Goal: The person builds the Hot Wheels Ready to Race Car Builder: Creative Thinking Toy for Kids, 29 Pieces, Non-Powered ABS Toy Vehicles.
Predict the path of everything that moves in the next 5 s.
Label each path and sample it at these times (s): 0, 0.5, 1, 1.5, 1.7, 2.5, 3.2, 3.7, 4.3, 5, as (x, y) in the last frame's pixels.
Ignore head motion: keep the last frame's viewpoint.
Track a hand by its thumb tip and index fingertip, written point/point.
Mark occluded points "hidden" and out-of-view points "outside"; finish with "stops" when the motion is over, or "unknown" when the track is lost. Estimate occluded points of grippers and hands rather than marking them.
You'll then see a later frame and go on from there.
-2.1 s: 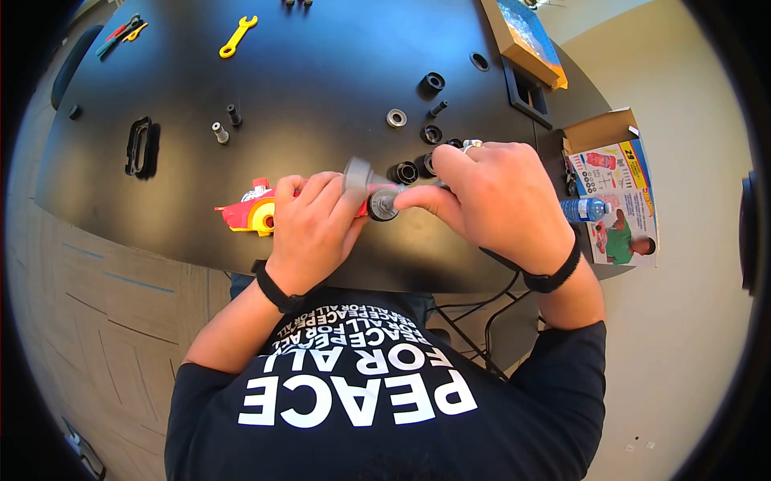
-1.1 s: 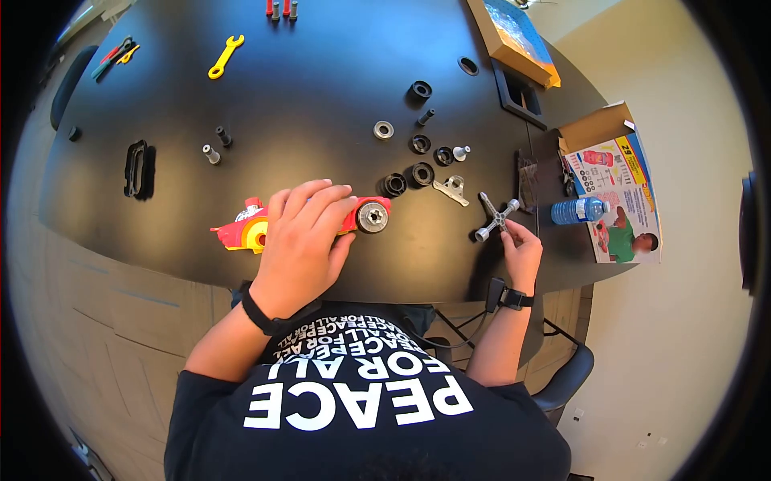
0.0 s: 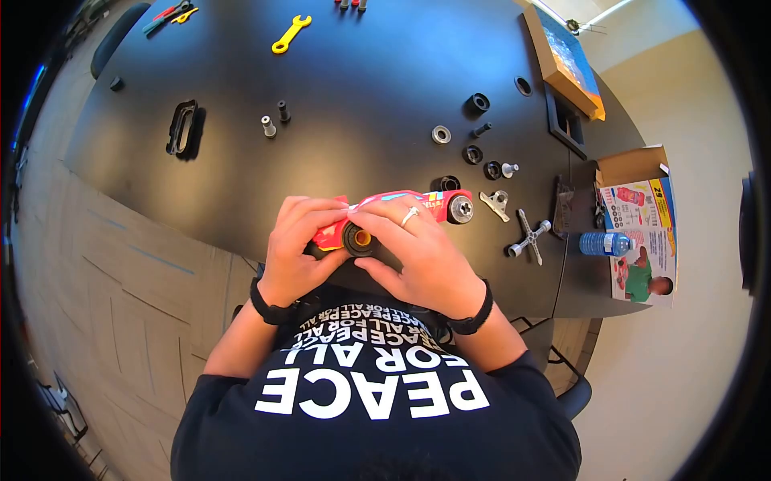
red toy car: (385, 214) (384, 219) (386, 218) (384, 220) (381, 219) (384, 220) (372, 213) (365, 215) (364, 216) (375, 216)
black toy tire: (360, 238) (351, 241) (351, 241) (350, 242) (343, 243) (349, 242) (328, 244) (317, 243) (319, 244) (332, 242)
black wheel rim: (472, 154) (472, 154) (472, 154) (472, 161) (474, 162) (485, 169) (344, 244) stops
left hand: (352, 243)/(344, 209) (337, 247)/(332, 213) (347, 262)/(340, 219) (346, 258)/(340, 218) stops
right hand: (363, 262)/(353, 214) (493, 184)/(502, 165) (489, 173)/(498, 154) (468, 162)/(471, 148) (474, 159)/(470, 149) (488, 172)/(490, 151) (359, 244)/(351, 229) (355, 234)/(350, 221) (357, 236)/(363, 223) (344, 248)/(356, 225)

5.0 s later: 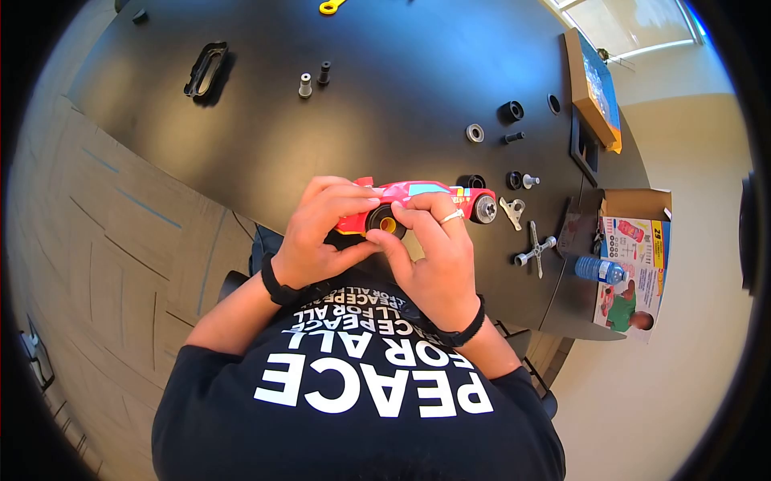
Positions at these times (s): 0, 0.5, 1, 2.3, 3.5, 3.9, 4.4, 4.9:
red toy car: (413, 202) (410, 202) (422, 207) (421, 212) (433, 204) (434, 205) (431, 205) (420, 200)
gray cross wrench: (536, 250) (536, 250) (536, 250) (536, 250) (536, 250) (534, 250) (493, 230) (433, 240)
black toy bolt: (513, 138) (513, 138) (513, 138) (518, 139) (399, 224) (393, 222) (403, 222) hidden
left hand: (378, 238)/(378, 198) (378, 238)/(374, 197) (377, 242)/(375, 197) (362, 232)/(367, 203) (381, 225)/(390, 195) stops
right hand: (376, 230)/(396, 207) (384, 237)/(384, 206) (533, 210)/(542, 201) (511, 158)/(514, 139) (539, 222)/(548, 209) (531, 259)/(540, 258) (528, 237)/(527, 222) (465, 230)/(491, 215)

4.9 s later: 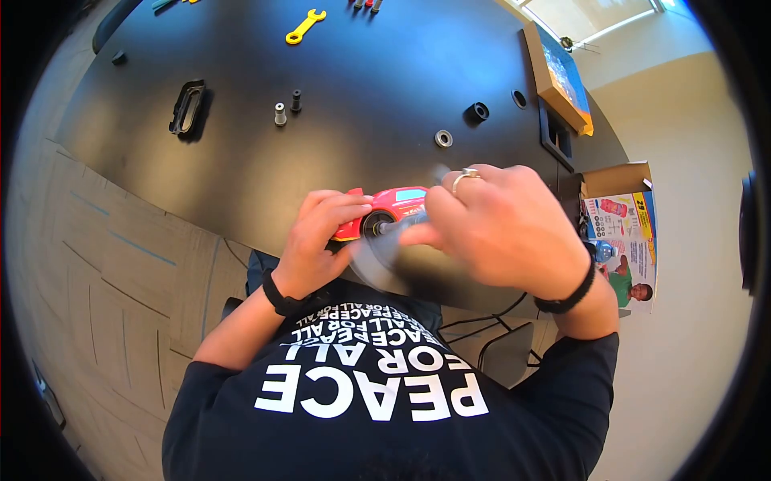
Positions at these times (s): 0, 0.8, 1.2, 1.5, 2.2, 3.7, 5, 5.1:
red toy car: (395, 206) (394, 206) (400, 205) (405, 211) (390, 215) (386, 201) (407, 199) (413, 202)
gray cross wrench: (404, 234) (399, 226) (401, 221) (540, 219) (500, 243) stops
black toy tire: (377, 226) (379, 229) (379, 235) (377, 229) (348, 243) hidden hidden hidden
black toy tire: (449, 184) (449, 184) (449, 184) (449, 184) (449, 184) (449, 184) (456, 227) (450, 233)
left hand: (363, 238)/(370, 204) (366, 238)/(368, 205) (364, 240)/(365, 201) (352, 239)/(346, 194) (319, 214)/(331, 196) (373, 247)/(376, 182) (366, 245)/(375, 212) (368, 249)/(378, 215)
right hand: (433, 223)/(455, 206) (392, 246)/(425, 215) (421, 227)/(455, 207) (551, 227)/(553, 209) (512, 245)/(506, 241) (409, 266)/(418, 231) (449, 242)/(460, 198) (450, 251)/(452, 206)

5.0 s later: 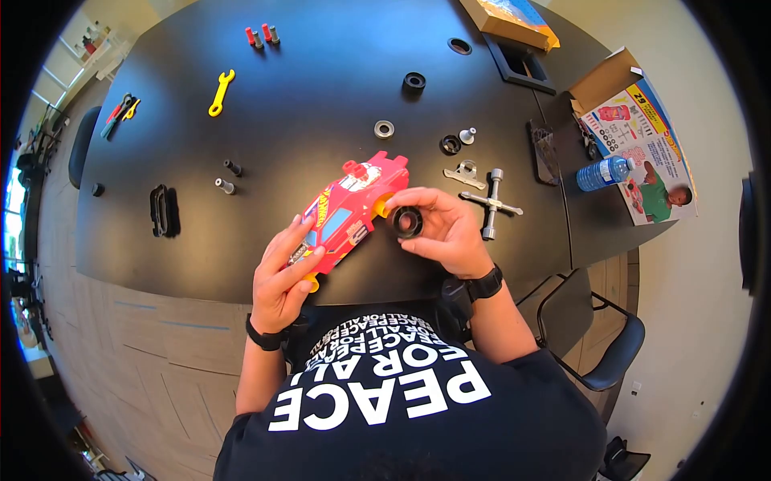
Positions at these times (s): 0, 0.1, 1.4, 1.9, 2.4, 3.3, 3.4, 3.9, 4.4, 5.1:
black toy tire: (407, 222) (396, 233) (315, 261) stops
silver wheel rim: (383, 129) (383, 129) (383, 129) (382, 131) (431, 142) (300, 271) (301, 272) (299, 270) (298, 271) (313, 266)
left hand: (314, 278)/(320, 241) (313, 283)/(323, 243) (332, 259)/(313, 216) (329, 264)/(309, 221) (326, 265)/(304, 222) (323, 264)/(306, 222) (323, 264)/(306, 223) (322, 264)/(306, 223) (321, 266)/(306, 224) (327, 263)/(305, 222)
right hand: (404, 242)/(395, 192) (402, 253)/(384, 206) (453, 155)/(456, 134) (393, 146)/(376, 126) (427, 139)/(423, 127) (309, 261)/(299, 252) (306, 263)/(298, 253) (304, 261)/(294, 252) (306, 277)/(291, 261) (364, 229)/(354, 197)

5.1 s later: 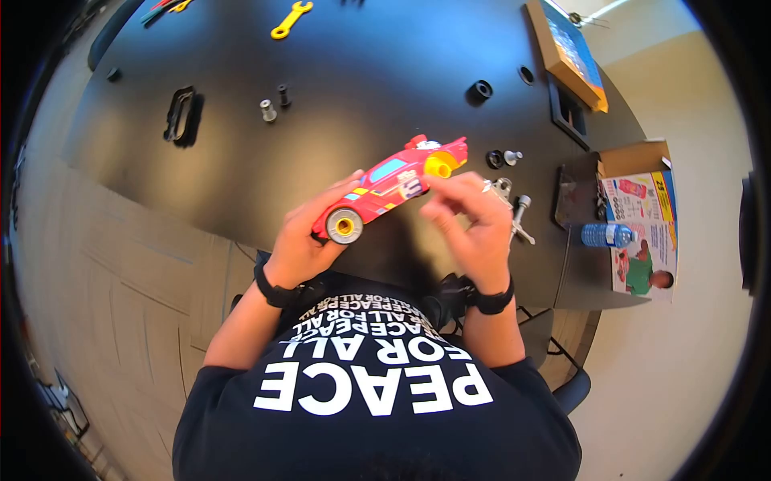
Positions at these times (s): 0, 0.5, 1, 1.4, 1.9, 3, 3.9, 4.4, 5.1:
red toy car: (389, 185) (391, 186) (384, 191) (356, 206) (360, 206) (400, 182) (403, 191) (409, 201) (400, 198)
gray cross wrench: (516, 222) (516, 222) (516, 222) (516, 222) (516, 222) (516, 222) (512, 226) (447, 233) (415, 245)
black toy tire: (343, 225) (338, 223) (331, 230) (326, 231) (330, 235) (356, 225) (349, 225) (376, 239) (374, 236)
silver wheel rim: (345, 226) (340, 225) (333, 231) (326, 233) (328, 236) (357, 226) (350, 226) (378, 240) (375, 238)
silver toy bolt: (267, 111) (267, 111) (267, 111) (265, 108) (284, 129) (361, 226) (345, 228) (382, 241) (383, 238)
left hand: (359, 228)/(355, 179) (359, 227)/(359, 177) (350, 234)/(347, 185) (333, 233)/(337, 185) (336, 236)/(341, 186) (357, 232)/(361, 186) (368, 227)/(371, 180) (367, 235)/(390, 188) (355, 240)/(378, 188)
right hand: (420, 207)/(425, 173) (524, 196)/(532, 185) (458, 127)/(456, 104) (282, 137)/(256, 126) (291, 122)/(278, 119) (365, 239)/(361, 190) (521, 237)/(526, 225) (500, 238)/(494, 215) (434, 277)/(455, 241)

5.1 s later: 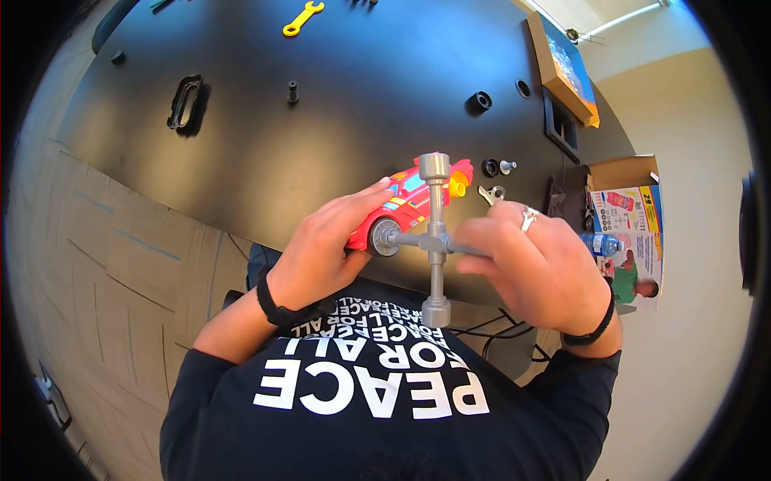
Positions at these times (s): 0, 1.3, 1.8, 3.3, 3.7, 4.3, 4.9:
red toy car: (410, 200) (367, 166) (371, 198) (384, 183) stops
gray cross wrench: (436, 242) hidden hidden (551, 212) stops
black toy tire: (383, 236) (293, 184) hidden hidden hidden hidden hidden
black toy tire: (479, 102) (479, 102) (470, 109) (416, 195) stops
black wheel rim: (490, 167) (490, 167) hidden (481, 177) (447, 212) (439, 218) (436, 204)
silver wheel rim: (385, 237) (290, 183) hidden hidden hidden hidden hidden
left hand: (363, 239)/(390, 188) (301, 191)/(322, 146) (305, 218)/(331, 172) (332, 200)/(347, 152) stops
right hand: (450, 272)/(472, 239) (518, 176)/(530, 163) (464, 114)/(474, 94) (484, 173)/(479, 153) (450, 208)/(445, 188) (447, 215)/(444, 196) (444, 195)/(442, 178)

